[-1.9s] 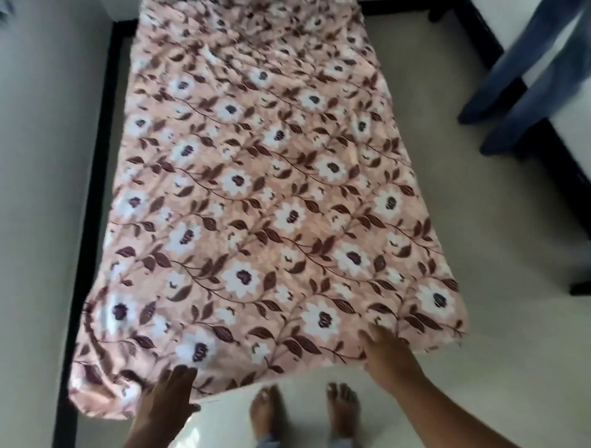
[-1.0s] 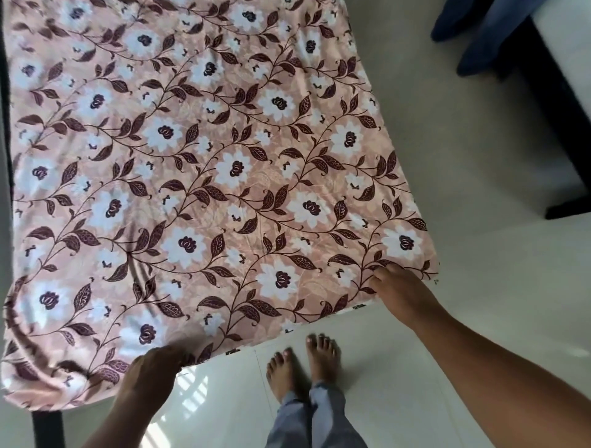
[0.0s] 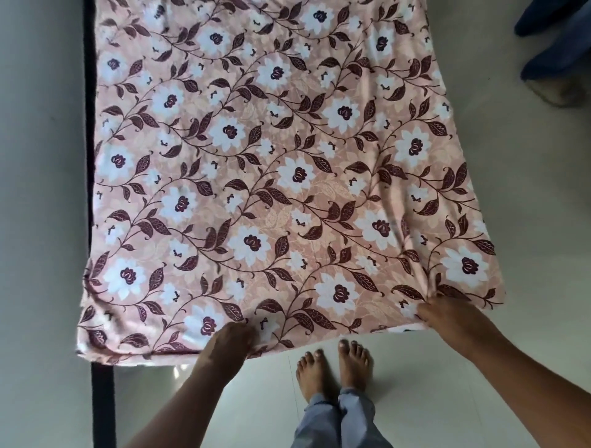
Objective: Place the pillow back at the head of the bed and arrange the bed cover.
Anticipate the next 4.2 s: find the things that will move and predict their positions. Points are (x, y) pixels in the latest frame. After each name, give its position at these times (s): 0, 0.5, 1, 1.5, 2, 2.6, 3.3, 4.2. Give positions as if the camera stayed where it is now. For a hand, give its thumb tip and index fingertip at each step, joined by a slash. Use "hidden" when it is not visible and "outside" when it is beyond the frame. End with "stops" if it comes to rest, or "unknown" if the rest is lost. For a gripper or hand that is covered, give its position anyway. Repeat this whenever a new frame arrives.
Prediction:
pink floral bed sheet: (282, 166) (273, 150) (207, 170) (236, 163) (237, 168) (246, 187) (246, 187) (315, 151)
left hand: (245, 345)/(250, 346) (160, 296)/(142, 285) (112, 297)/(88, 287) (94, 303)/(102, 310) (70, 320)/(72, 326) (169, 365)/(166, 331) (262, 310)/(250, 258) (355, 269)/(377, 210)
right hand: (433, 330)/(431, 325) (272, 283)/(267, 251) (185, 299)/(195, 236) (177, 307)/(191, 243) (177, 311)/(184, 251) (215, 357)/(250, 300) (351, 287)/(393, 287) (509, 289)/(504, 287)

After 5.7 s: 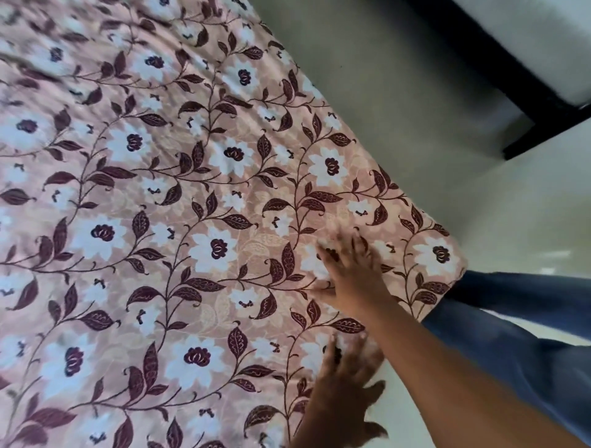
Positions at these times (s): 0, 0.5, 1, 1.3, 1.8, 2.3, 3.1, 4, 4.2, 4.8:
pink floral bed sheet: (175, 212) (175, 212) (175, 212) (175, 212) (173, 108) (181, 113) (98, 127) stops
left hand: (383, 437)/(380, 386) (251, 285)/(216, 247) (240, 251)/(204, 200) (247, 206)/(226, 138) (250, 208)/(231, 133) (256, 197)/(234, 133) (243, 256)/(211, 230) unknown
right hand: (310, 290)/(320, 240) (299, 296)/(307, 225) (284, 206)/(315, 166) (277, 177)/(287, 133) (336, 110)/(338, 126) (351, 117)/(357, 118) (299, 147)/(323, 114) unknown

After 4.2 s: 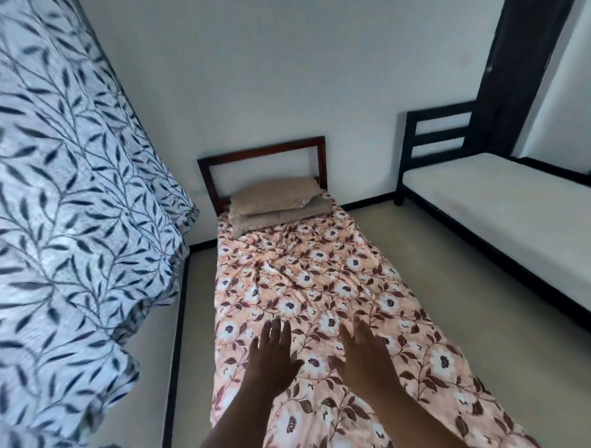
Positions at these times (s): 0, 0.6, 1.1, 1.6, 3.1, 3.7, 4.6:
left hand: (303, 356)/(284, 318) (259, 377)/(249, 326) (209, 358)/(202, 311) (251, 317)/(246, 278) (251, 237)/(255, 222) (254, 232)/(262, 223) (220, 208)/(219, 207)
right hand: (332, 351)/(349, 349) (297, 374)/(324, 375) (233, 373)/(279, 348) (265, 338)/(302, 319) (252, 247)/(276, 243) (260, 233)/(280, 236) (232, 208)/(248, 210)

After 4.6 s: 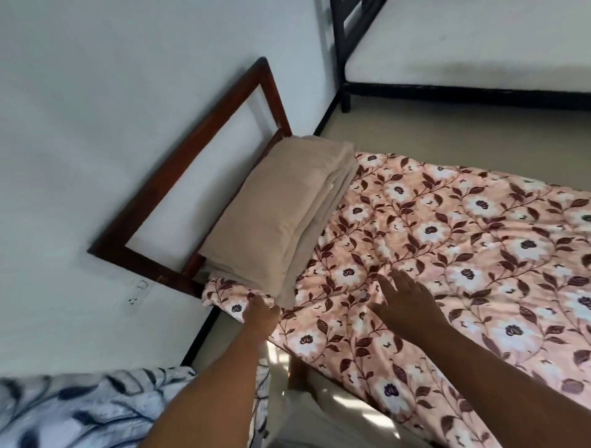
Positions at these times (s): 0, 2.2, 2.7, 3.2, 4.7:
pink floral bed sheet: (452, 277) hidden hidden (368, 249) (399, 288)
beige pillow: (272, 208) hidden hidden (270, 225) (294, 228)
beige pillow: (314, 231) hidden hidden (323, 221) (315, 239)

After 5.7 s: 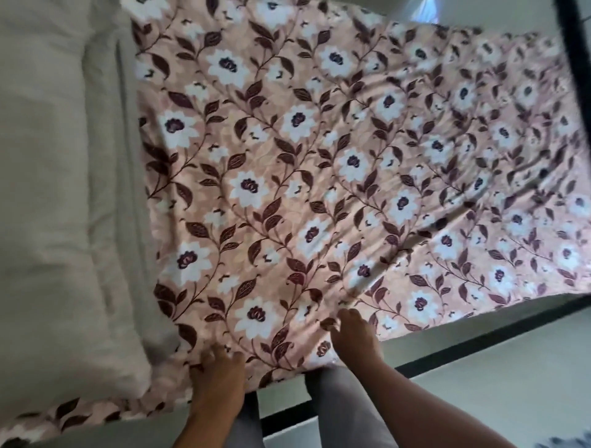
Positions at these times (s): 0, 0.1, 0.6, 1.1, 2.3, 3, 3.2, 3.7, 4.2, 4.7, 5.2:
pink floral bed sheet: (356, 176) (356, 186) (380, 194) (398, 193) (450, 181) (484, 174) (497, 177) (517, 175) (517, 177) (515, 172) (427, 176)
left hand: (242, 368)/(242, 349) (267, 358)/(266, 335) (387, 336)/(399, 298) (407, 320)/(404, 311) (473, 296)/(474, 277) (504, 274)/(514, 241) (517, 276)/(530, 242) (524, 274)/(541, 242) (544, 267)/(562, 238) (540, 268)/(552, 236) (543, 307)/(554, 290)
right hand: (331, 326)/(337, 318) (360, 319)/(370, 314) (412, 328)/(420, 293) (464, 309)/(452, 307) (522, 290)/(520, 296) (558, 297)/(546, 307) (577, 281)/(565, 290) outside outside outside (570, 260)/(577, 241)

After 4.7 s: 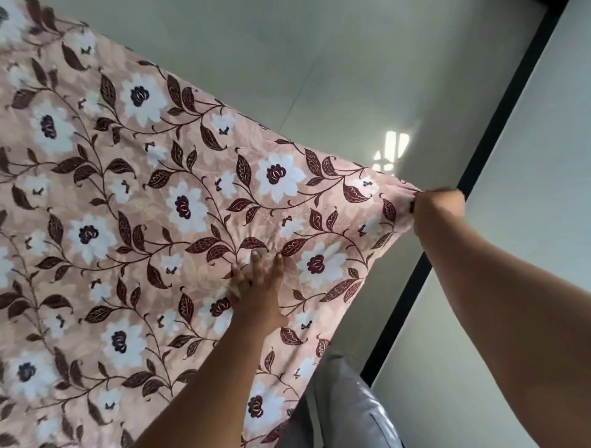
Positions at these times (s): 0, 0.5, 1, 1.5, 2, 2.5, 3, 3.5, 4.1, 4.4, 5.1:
pink floral bed sheet: (148, 240) (21, 433) stops
left hand: (291, 316)/(275, 251) (323, 380)/(332, 324) outside/(159, 426) outside unknown
right hand: (427, 194)/(430, 192) (309, 278)/(304, 229) (206, 320)/(207, 259) outside outside unknown

